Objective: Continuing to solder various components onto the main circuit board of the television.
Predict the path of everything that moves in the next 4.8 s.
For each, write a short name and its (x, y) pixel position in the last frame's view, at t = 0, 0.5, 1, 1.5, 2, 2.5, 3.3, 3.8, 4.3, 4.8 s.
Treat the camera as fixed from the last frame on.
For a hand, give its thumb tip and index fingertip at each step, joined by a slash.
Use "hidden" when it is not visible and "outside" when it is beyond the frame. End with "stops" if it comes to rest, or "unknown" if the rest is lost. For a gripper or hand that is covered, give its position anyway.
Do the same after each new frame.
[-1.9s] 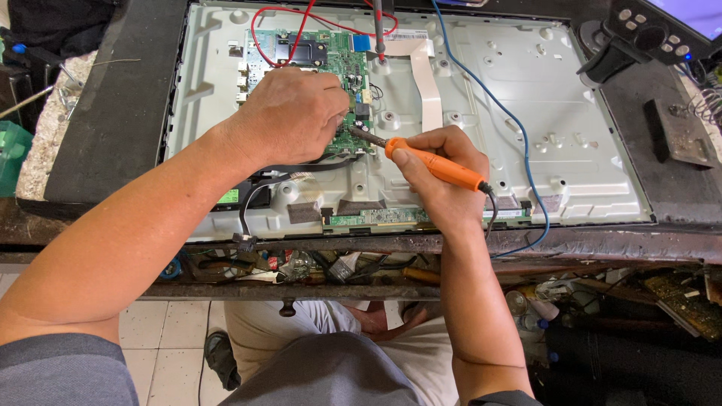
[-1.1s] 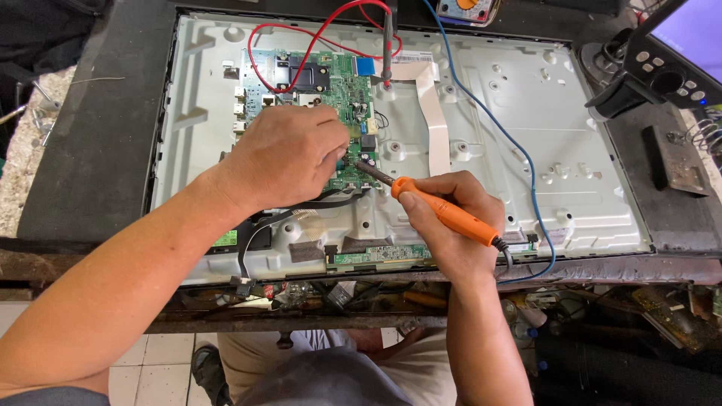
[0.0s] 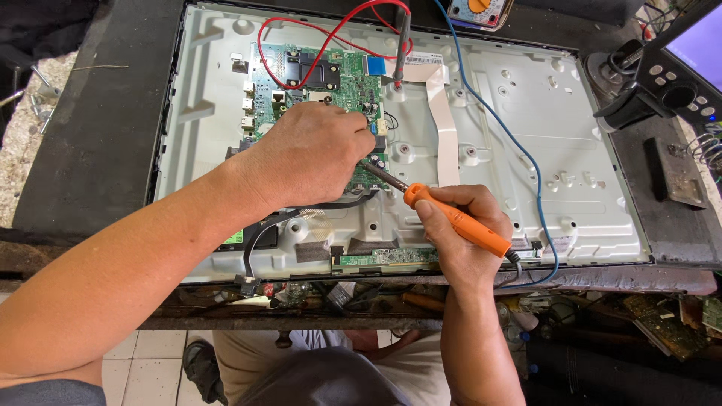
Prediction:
orange soldering iron: (440, 209) (442, 209) (440, 209) (439, 210) (438, 210) (444, 214) (537, 255) (546, 246) (540, 242) (537, 242)
blue spool of solder wire: hidden (237, 122) (76, 138) (76, 137) (79, 136) (77, 135) hidden hidden hidden hidden
left hand: (360, 149)/(358, 151) (261, 110)/(263, 115) (94, 112)/(87, 117) (110, 114)/(100, 124) (104, 119)/(98, 122) (103, 118)/(101, 121) (354, 129)/(334, 129) (349, 137)/(335, 138) (352, 138)/(333, 126) (346, 134)/(338, 124)
right hand: (422, 201)/(439, 190) (427, 202)/(438, 197) (423, 204)/(435, 196) (421, 207)/(435, 198) (422, 206)/(434, 198) (429, 213)/(445, 204) (526, 258)/(550, 249) (541, 252)/(556, 249) (537, 250)/(553, 246) (536, 248)/(551, 246)

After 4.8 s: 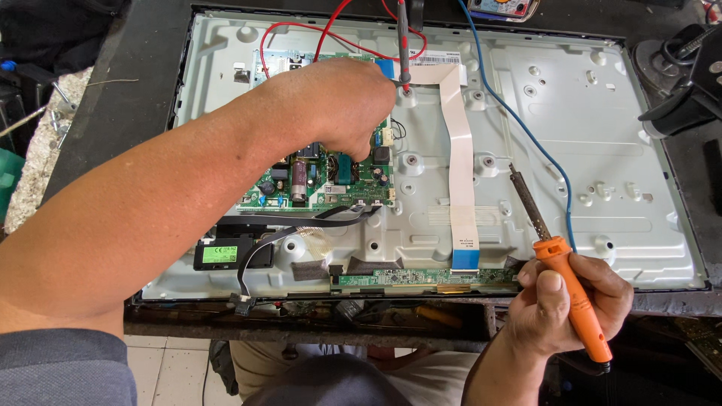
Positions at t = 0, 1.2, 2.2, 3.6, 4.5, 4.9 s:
left hand: (347, 143)/(338, 133) (348, 133)/(336, 135) (351, 132)/(329, 142) (336, 125)/(328, 137) (347, 247)/(319, 260) (346, 344)/(329, 347)

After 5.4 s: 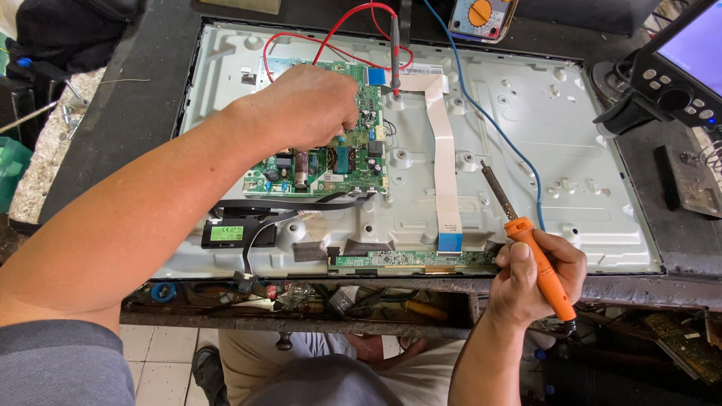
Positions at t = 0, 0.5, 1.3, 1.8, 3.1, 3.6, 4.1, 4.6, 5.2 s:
left hand: (318, 119)/(327, 135) (322, 121)/(327, 135) (345, 116)/(348, 125) (362, 138)/(361, 132) (340, 119)/(356, 130) (348, 132)/(367, 118) (332, 114)/(358, 116) (338, 128)/(360, 122) (356, 298)/(364, 310)

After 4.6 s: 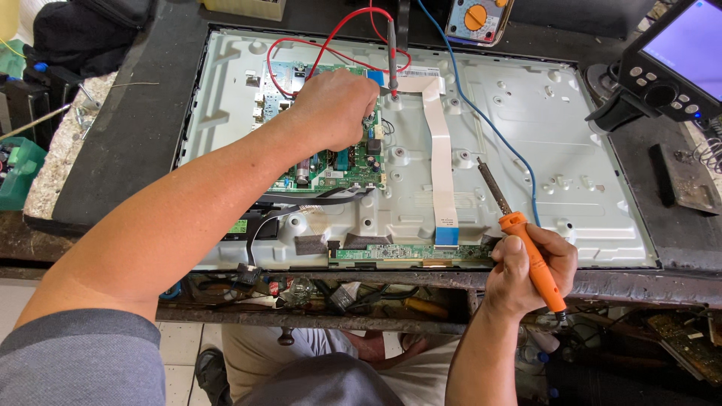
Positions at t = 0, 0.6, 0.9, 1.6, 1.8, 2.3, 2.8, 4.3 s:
orange soldering iron: (522, 238) (521, 238) (521, 237) (522, 238) (521, 238) (524, 239) (520, 240) (450, 212)
left hand: (338, 126)/(359, 121) (355, 285)/(362, 298) (345, 270)/(340, 290) (331, 125)/(337, 127) (344, 131)/(343, 126) (343, 126)/(337, 130) (359, 158)/(349, 175) (370, 262)/(359, 257)
right hand: (517, 236)/(533, 235) (515, 236)/(533, 230) (516, 239)/(533, 234) (518, 238)/(534, 238) (517, 237)/(532, 237) (519, 239)/(534, 237) (514, 241)/(532, 233) (425, 234)/(450, 216)

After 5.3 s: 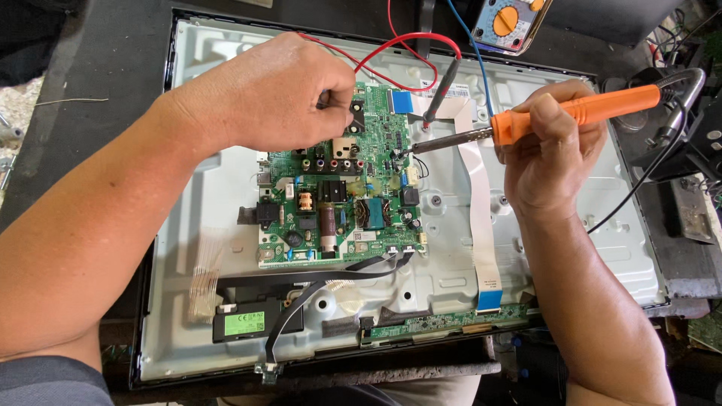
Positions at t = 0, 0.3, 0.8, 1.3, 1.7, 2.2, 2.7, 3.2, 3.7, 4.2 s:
orange soldering iron: (534, 121) (503, 140) (483, 132) (511, 145) (501, 171) (491, 173) (488, 173) (487, 177) (485, 179) (482, 183)
blue spool of solder wire: (324, 101) (316, 113) (317, 118) (322, 124) (328, 142) (334, 154) stops
left hand: (335, 113)/(319, 127) (344, 133)/(317, 137) (337, 131)/(316, 138) (346, 140)/(323, 146) (349, 157)/(330, 160) (349, 160)/(326, 168) stops
right hand: (543, 102)/(531, 117) (503, 125)/(498, 132) (486, 122)/(482, 130) (514, 133)/(511, 137) (488, 163)/(495, 158) (473, 166)/(480, 161) (469, 167)/(476, 162) (465, 169)/(475, 163) (465, 171)/(476, 165) (462, 176)/(473, 168)

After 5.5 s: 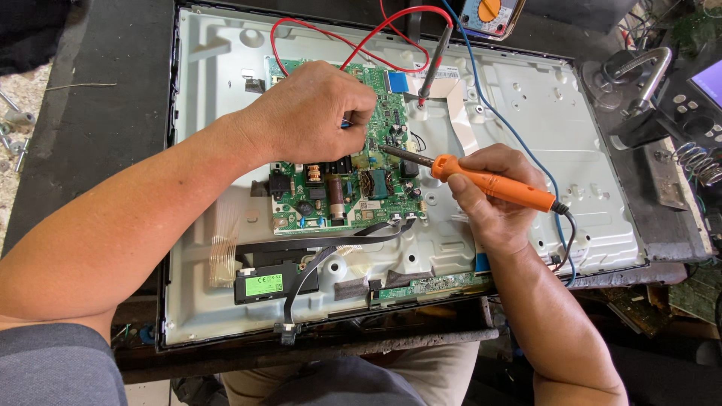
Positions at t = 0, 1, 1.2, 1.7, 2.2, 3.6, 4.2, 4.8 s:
orange soldering iron: (469, 177) (452, 187) stops
right hand: (456, 175)/(465, 168) (438, 186)/(453, 179) (438, 188)/(452, 178) (435, 189)/(452, 179) (438, 188)/(454, 176) stops

